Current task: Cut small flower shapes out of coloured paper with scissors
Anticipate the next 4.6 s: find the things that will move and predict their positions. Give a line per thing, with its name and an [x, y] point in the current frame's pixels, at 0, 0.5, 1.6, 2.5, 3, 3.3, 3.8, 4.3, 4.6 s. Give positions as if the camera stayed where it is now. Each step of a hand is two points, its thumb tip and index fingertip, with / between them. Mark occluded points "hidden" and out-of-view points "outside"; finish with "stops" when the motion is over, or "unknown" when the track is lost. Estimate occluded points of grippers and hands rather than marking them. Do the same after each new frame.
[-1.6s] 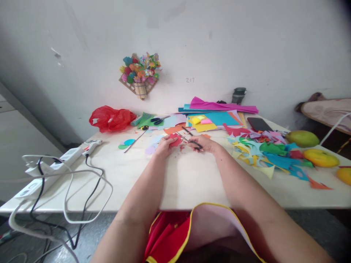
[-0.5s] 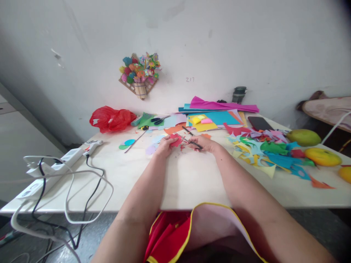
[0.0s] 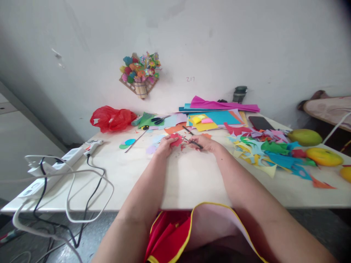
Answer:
black-handled scissors: [192, 142] [193, 138] [192, 133] [192, 132] [194, 135] [192, 139] [191, 140] [192, 136] [195, 132]
left hand: [180, 138]/[177, 136] [179, 136]/[177, 134] [185, 142]/[182, 143] [183, 140]/[182, 141] [182, 137]/[180, 138] stops
right hand: [188, 147]/[188, 146] [186, 142]/[191, 143] [185, 140]/[189, 134] [184, 136]/[189, 132] [188, 137]/[190, 137] [186, 142]/[191, 143] [185, 145]/[191, 146] [187, 139]/[191, 142] [190, 131]/[190, 132]

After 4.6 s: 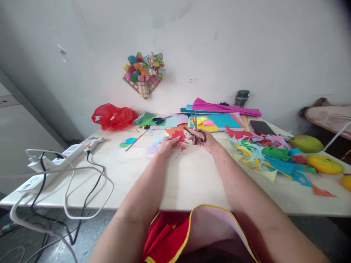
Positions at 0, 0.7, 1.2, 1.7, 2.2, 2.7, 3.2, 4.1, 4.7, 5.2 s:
black-handled scissors: [197, 133] [192, 135] [192, 133] [195, 132] [194, 133] [193, 134] [193, 137] [188, 141] stops
red paper flower: [179, 137] [183, 145] [185, 144] [184, 142] [181, 139] [181, 140] [178, 140] stops
left hand: [182, 136]/[181, 138] [188, 147]/[185, 149] [188, 146]/[186, 148] [186, 143]/[184, 145] [184, 140]/[182, 141] [184, 140]/[183, 142] [182, 138]/[180, 139] [179, 135]/[176, 137] stops
right hand: [191, 132]/[191, 133] [184, 141]/[188, 133] [183, 137]/[189, 132] [185, 136]/[191, 132] [186, 136]/[190, 133] [185, 138]/[190, 134] [184, 139]/[187, 138] [182, 144]/[185, 146] stops

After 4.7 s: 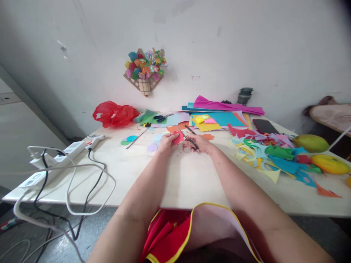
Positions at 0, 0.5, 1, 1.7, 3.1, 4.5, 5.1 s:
black-handled scissors: [189, 140] [189, 139] [190, 140] [193, 134] [191, 139] stops
red paper flower: [178, 137] [178, 137] [178, 137] [183, 144] [175, 132] stops
left hand: [180, 133]/[177, 136] [180, 133]/[176, 136] [181, 134]/[177, 136] [189, 144]/[183, 144] [180, 134]/[178, 133] stops
right hand: [182, 143]/[186, 143] [181, 144]/[186, 143] [183, 142]/[189, 144] [186, 141]/[189, 135] [184, 140]/[189, 143] stops

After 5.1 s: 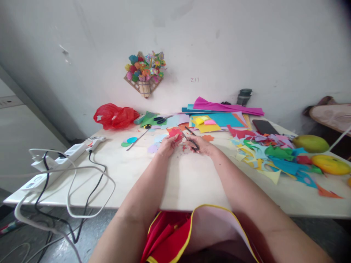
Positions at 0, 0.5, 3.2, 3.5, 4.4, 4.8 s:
black-handled scissors: [190, 140] [191, 138] [196, 135] [195, 135] stops
red paper flower: [174, 133] [176, 135] [155, 148] stops
right hand: [183, 142]/[186, 144] [185, 140]/[188, 143] [188, 136]/[192, 136] [186, 137]/[191, 136] [185, 139]/[189, 138] [184, 139]/[189, 138]

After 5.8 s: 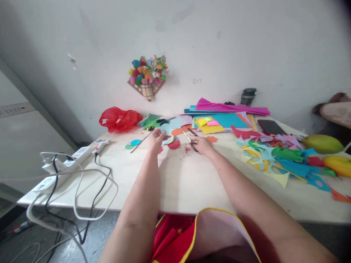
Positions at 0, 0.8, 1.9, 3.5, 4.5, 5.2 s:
black-handled scissors: [191, 141] [192, 145] [193, 148] stops
light blue paper circle: [166, 129] [181, 134] [183, 137] hidden hidden hidden
orange paper flower: [212, 140] [212, 140] [208, 131] [187, 139] stops
left hand: [169, 129]/[165, 131] [182, 134]/[179, 137] [185, 137]/[182, 140] [183, 138]/[183, 141] [188, 141]/[184, 143] [184, 135]/[187, 142]
right hand: [186, 146]/[189, 143] [192, 147]/[194, 145] [210, 134]/[211, 136] [187, 141]/[194, 139] [186, 140]/[193, 141] [186, 141]/[192, 142]

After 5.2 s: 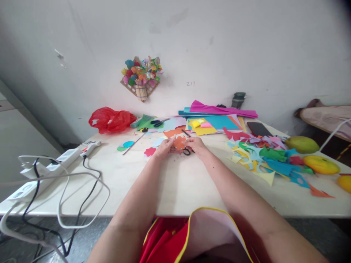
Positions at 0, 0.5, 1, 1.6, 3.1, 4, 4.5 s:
black-handled scissors: [187, 150] [187, 150] [187, 150] [187, 150] [185, 145] stops
orange paper flower: [180, 142] [180, 143] [179, 142] [178, 142] [169, 135] stops
right hand: [179, 143]/[186, 144] [179, 143]/[186, 144] [180, 142]/[185, 144] [181, 142]/[184, 143] [189, 147]/[188, 144] [181, 143]/[184, 145] [179, 146]/[183, 148]

